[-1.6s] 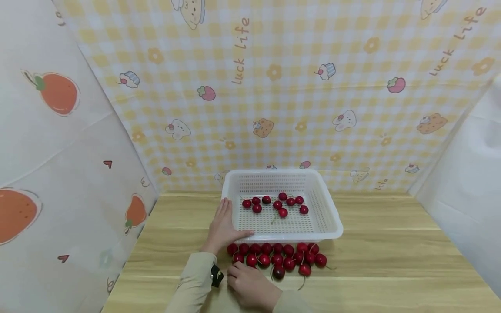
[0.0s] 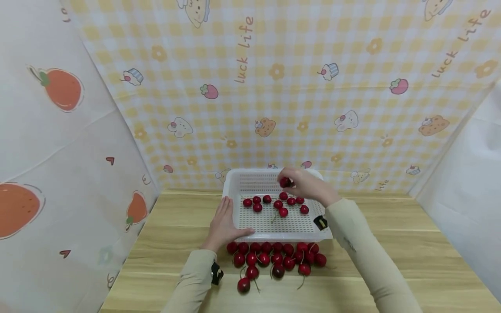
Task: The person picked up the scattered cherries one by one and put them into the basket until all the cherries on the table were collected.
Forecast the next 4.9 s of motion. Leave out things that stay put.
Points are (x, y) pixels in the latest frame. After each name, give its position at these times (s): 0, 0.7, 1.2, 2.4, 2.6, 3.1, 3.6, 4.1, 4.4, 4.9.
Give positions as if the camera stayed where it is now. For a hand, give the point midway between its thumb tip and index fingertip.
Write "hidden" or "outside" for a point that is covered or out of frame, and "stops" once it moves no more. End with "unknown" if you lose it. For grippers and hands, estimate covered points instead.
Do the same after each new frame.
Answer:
red cherry: (286, 183) (298, 180) (299, 185) (305, 194) stops
red cherry: (298, 256) (298, 256) (298, 256) (298, 256) (298, 256) (298, 256) (298, 257) (309, 257) (309, 241) (301, 185)
right hand: (278, 188) (297, 183) (297, 191) (296, 262) (300, 269) (298, 273) (299, 273) (302, 263) (300, 246) (295, 190)

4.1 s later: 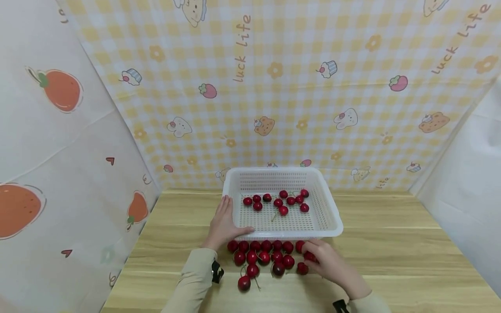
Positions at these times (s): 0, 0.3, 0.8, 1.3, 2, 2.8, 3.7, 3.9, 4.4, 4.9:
red cherry: (308, 256) (308, 240) (300, 183) (285, 172) (278, 186) (275, 193) stops
right hand: (301, 261) (299, 245) (294, 189) (280, 178) (274, 194) (266, 182) (289, 272) (292, 270) (295, 269) (297, 266)

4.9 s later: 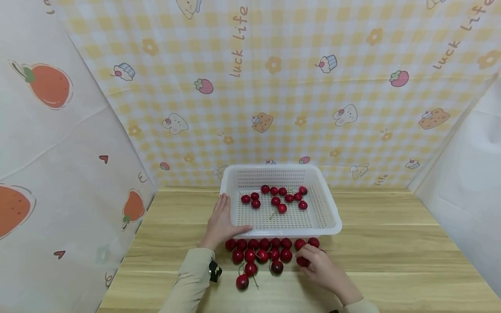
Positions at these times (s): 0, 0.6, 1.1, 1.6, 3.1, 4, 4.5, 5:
red cherry: (303, 261) (283, 194) (262, 183) (261, 188) (263, 197) stops
right hand: (296, 265) (277, 200) (258, 187) (260, 196) (272, 251) (269, 268) (268, 274) (270, 276)

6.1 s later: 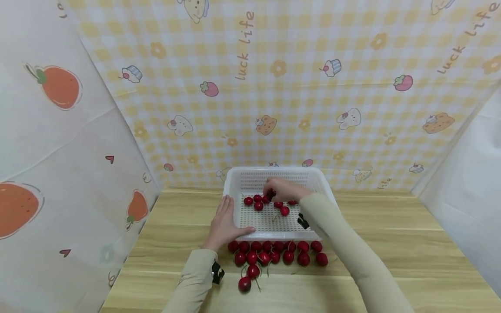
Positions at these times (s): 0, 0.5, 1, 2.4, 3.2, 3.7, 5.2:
dark red cherry: (270, 195) (268, 198) (269, 207) (273, 209) stops
red cherry: (244, 284) (244, 284) (244, 284) (244, 286) (245, 287) (248, 282) (259, 186)
right hand: (266, 201) (266, 204) (266, 204) (234, 296) (241, 291) (244, 286) (256, 188)

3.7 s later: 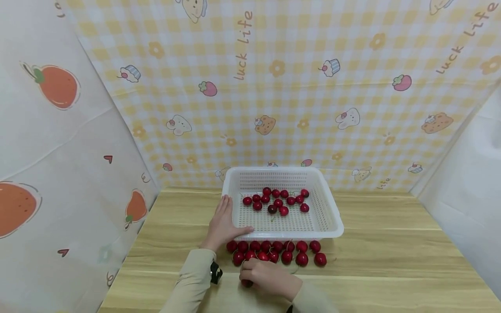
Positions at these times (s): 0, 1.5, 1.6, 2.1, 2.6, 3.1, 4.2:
red cherry: (247, 282) (258, 185) (257, 183) (252, 187) (247, 187) (243, 195) (243, 195)
right hand: (242, 286) (254, 188) (254, 188) (249, 193) (244, 195) (241, 182) (251, 293)

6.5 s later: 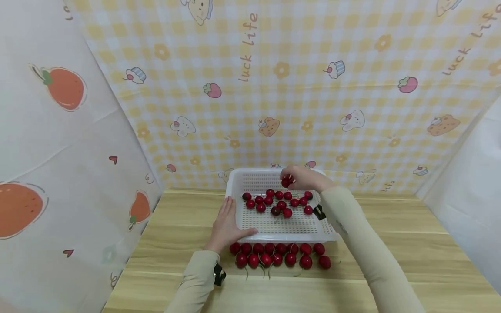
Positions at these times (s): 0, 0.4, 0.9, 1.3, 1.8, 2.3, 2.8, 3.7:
red cherry: (287, 181) (291, 180) (298, 189) (296, 196) stops
right hand: (283, 186) (287, 182) (295, 193) (294, 196) (286, 184) (289, 235) (295, 276) (300, 272)

